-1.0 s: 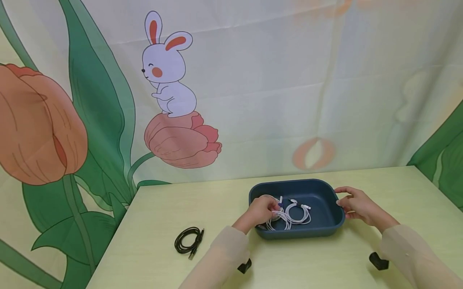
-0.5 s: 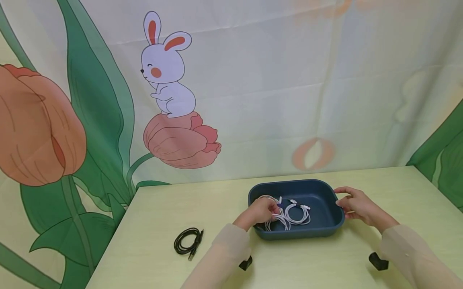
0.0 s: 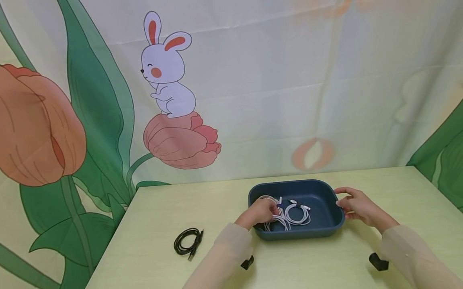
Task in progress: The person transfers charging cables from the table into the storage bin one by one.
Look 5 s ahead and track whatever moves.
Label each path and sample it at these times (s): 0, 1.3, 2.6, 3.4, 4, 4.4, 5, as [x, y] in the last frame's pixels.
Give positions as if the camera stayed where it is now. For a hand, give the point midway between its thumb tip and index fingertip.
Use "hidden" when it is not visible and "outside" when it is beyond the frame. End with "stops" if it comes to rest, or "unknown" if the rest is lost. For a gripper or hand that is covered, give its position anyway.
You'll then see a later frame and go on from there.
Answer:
left hand: [266, 209] [266, 210] [265, 206] [264, 204] [257, 202] [246, 200] [238, 201]

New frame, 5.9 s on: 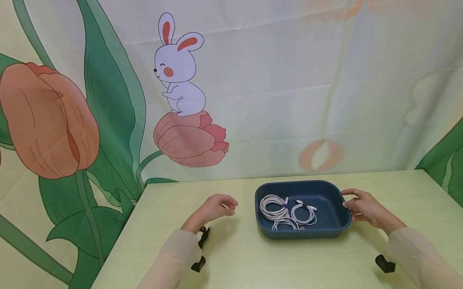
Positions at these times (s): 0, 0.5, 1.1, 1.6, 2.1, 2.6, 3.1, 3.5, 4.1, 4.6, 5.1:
left hand: [231, 201] [222, 202] [214, 204] [206, 206] [200, 208] [194, 210] [192, 215] [192, 217] [192, 219] stops

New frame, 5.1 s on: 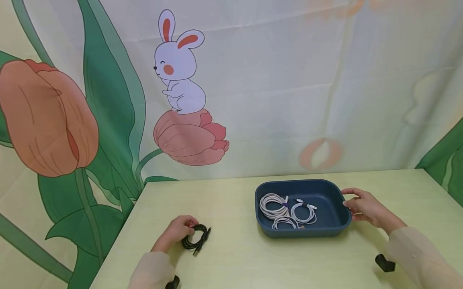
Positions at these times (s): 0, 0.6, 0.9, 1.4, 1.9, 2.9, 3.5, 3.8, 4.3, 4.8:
coiled black charging cable: [195, 238] [196, 236] [196, 236] [199, 233] [203, 229] [214, 221] [222, 219] [226, 217] [235, 213] [243, 211]
left hand: [195, 219] [195, 216] [194, 215] [196, 212] [200, 209] [210, 202] [217, 201] [220, 199] [227, 197] [234, 194]

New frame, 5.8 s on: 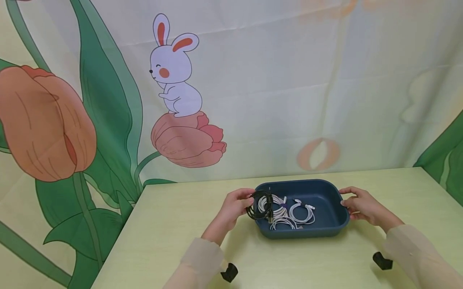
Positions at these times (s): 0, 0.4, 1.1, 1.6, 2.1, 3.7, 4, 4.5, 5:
coiled black charging cable: [260, 206] [267, 202] [278, 205] [286, 207] [293, 210] [308, 213] [311, 214] [315, 215] [319, 215]
left hand: [247, 189] [253, 187] [264, 189] [271, 191] [277, 193] [291, 197] [294, 198] [297, 199] [300, 201]

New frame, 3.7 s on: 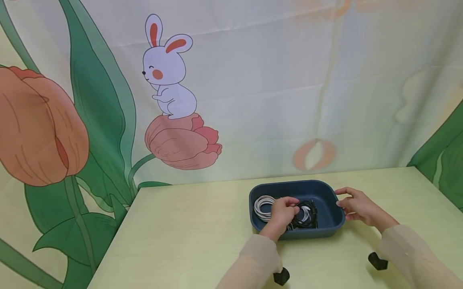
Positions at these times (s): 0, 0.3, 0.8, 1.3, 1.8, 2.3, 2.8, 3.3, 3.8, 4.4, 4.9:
coiled black charging cable: [304, 214] [306, 215] [310, 216] [315, 216] [317, 217] stops
left hand: [287, 199] [290, 199] [293, 200] [295, 202] [296, 204] [298, 203] [299, 202] [299, 203] [297, 203] [296, 201] [294, 197]

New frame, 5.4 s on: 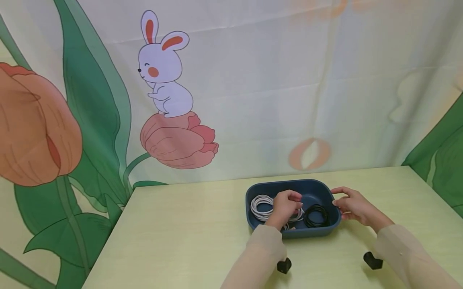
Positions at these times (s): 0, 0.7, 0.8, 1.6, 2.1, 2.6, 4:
left hand: [289, 194] [284, 190] [283, 189] [276, 186] [265, 182] [255, 180] [224, 183]

